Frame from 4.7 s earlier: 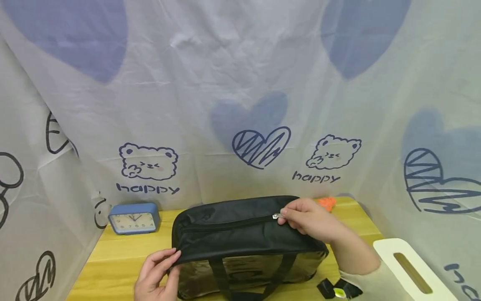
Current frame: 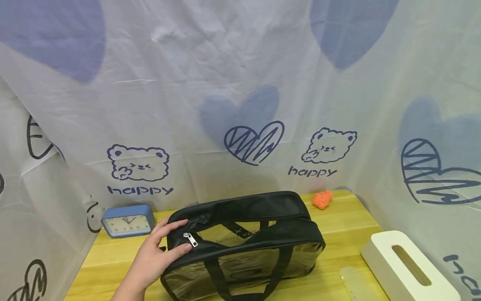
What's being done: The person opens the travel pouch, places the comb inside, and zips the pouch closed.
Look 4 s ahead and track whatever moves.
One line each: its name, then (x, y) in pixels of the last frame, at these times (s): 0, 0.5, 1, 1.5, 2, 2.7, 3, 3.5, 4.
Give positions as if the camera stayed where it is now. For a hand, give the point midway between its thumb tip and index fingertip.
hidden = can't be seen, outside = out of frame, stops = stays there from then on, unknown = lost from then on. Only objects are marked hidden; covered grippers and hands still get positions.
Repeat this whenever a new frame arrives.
pale green comb: (355, 284) (357, 258) (359, 237) (268, 215) (257, 229) (254, 236) (257, 236) hidden hidden

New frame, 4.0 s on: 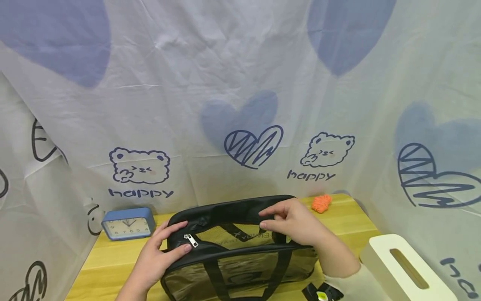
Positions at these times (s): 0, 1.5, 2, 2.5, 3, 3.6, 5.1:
left hand: (190, 228) (188, 227) (186, 228) (185, 229) (183, 229) (175, 236) (177, 232)
right hand: (256, 217) (199, 242) (194, 243) (195, 233) (196, 230) (199, 225) (226, 217)

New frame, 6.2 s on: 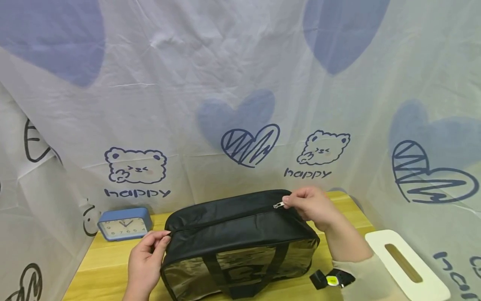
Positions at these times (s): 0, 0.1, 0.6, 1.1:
right hand: (281, 202) (286, 204) (308, 208) unknown

